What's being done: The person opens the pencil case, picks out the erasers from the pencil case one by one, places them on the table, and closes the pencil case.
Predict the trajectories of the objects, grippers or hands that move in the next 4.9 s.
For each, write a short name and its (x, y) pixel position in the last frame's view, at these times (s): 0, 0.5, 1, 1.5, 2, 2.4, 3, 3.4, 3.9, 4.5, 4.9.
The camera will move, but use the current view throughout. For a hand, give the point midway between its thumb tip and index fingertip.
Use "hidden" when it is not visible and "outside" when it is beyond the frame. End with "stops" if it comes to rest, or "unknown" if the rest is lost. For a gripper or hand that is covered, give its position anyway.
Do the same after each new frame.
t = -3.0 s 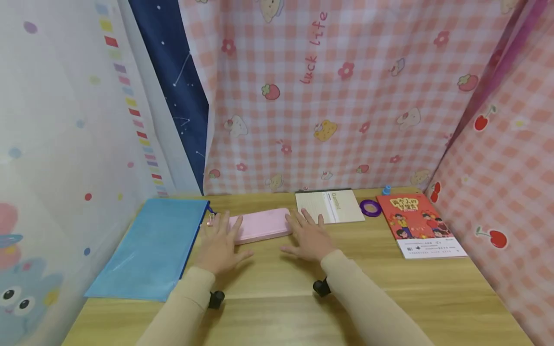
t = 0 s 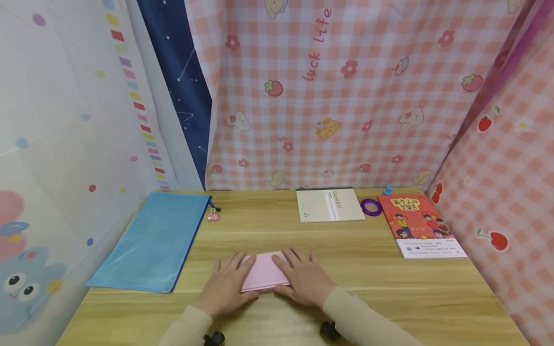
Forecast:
left hand: (257, 269) (259, 271) (260, 270) (260, 270) (259, 269) (241, 268) stops

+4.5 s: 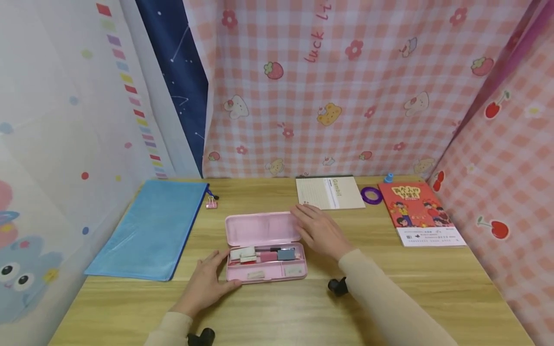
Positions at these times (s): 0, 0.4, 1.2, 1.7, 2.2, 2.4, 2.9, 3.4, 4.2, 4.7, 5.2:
blue-gray eraser: (287, 255) (287, 255) (286, 255) (286, 256) (319, 238) (348, 233) (361, 230) stops
right hand: (292, 216) (294, 239) (283, 252) (282, 254) (316, 234) (343, 229) (353, 225) (354, 227) (356, 225) (358, 223) (308, 233)

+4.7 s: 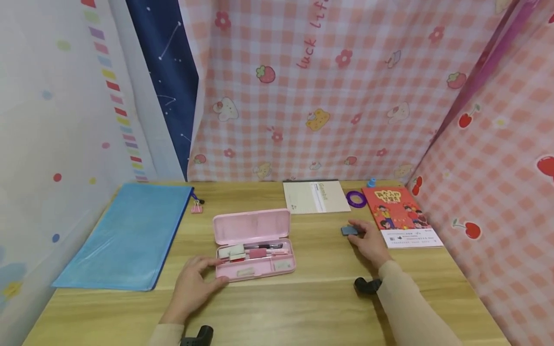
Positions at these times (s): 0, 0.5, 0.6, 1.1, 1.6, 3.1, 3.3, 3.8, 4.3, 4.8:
pink eraser: (258, 253) (258, 253) (258, 253) (255, 254) (298, 237) (342, 240) stops
right hand: (344, 225) (298, 236) (282, 243) (254, 248) (295, 233) (336, 229) (319, 230) (253, 248) (243, 246) (240, 246)

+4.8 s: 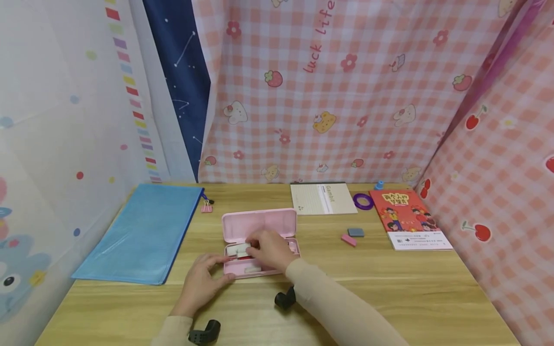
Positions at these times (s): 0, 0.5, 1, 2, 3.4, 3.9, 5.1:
long white eraser: (238, 249) (238, 249) (246, 245) (331, 241) stops
right hand: (247, 244) (248, 242) (255, 239) (336, 236) (338, 241) (332, 236) (240, 254)

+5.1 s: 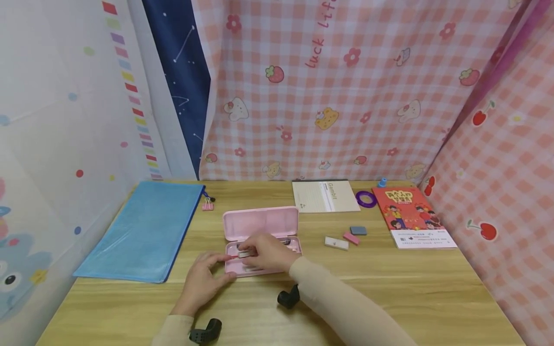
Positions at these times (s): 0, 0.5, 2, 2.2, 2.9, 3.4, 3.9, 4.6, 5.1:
small white eraser: (244, 255) (245, 254) (351, 256) (354, 256) (355, 258) hidden hidden (356, 259) (356, 259)
right hand: (241, 252) (242, 252) (342, 252) (345, 252) (345, 254) (341, 249) (312, 253) (290, 259) (289, 258)

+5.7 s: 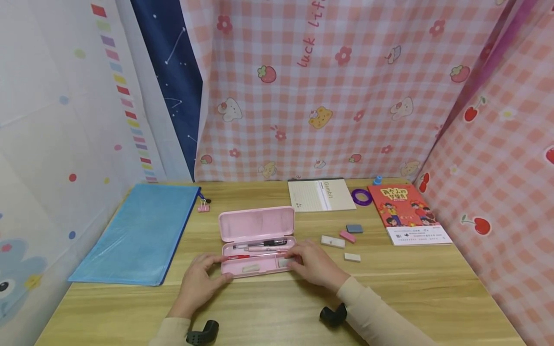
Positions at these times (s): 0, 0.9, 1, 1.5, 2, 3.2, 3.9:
wide white eraser: (286, 262) (312, 252) (325, 251) (361, 248) (358, 247) hidden (357, 247)
right hand: (284, 257) (310, 247) (322, 246) (357, 240) (353, 240) (337, 230) (261, 258)

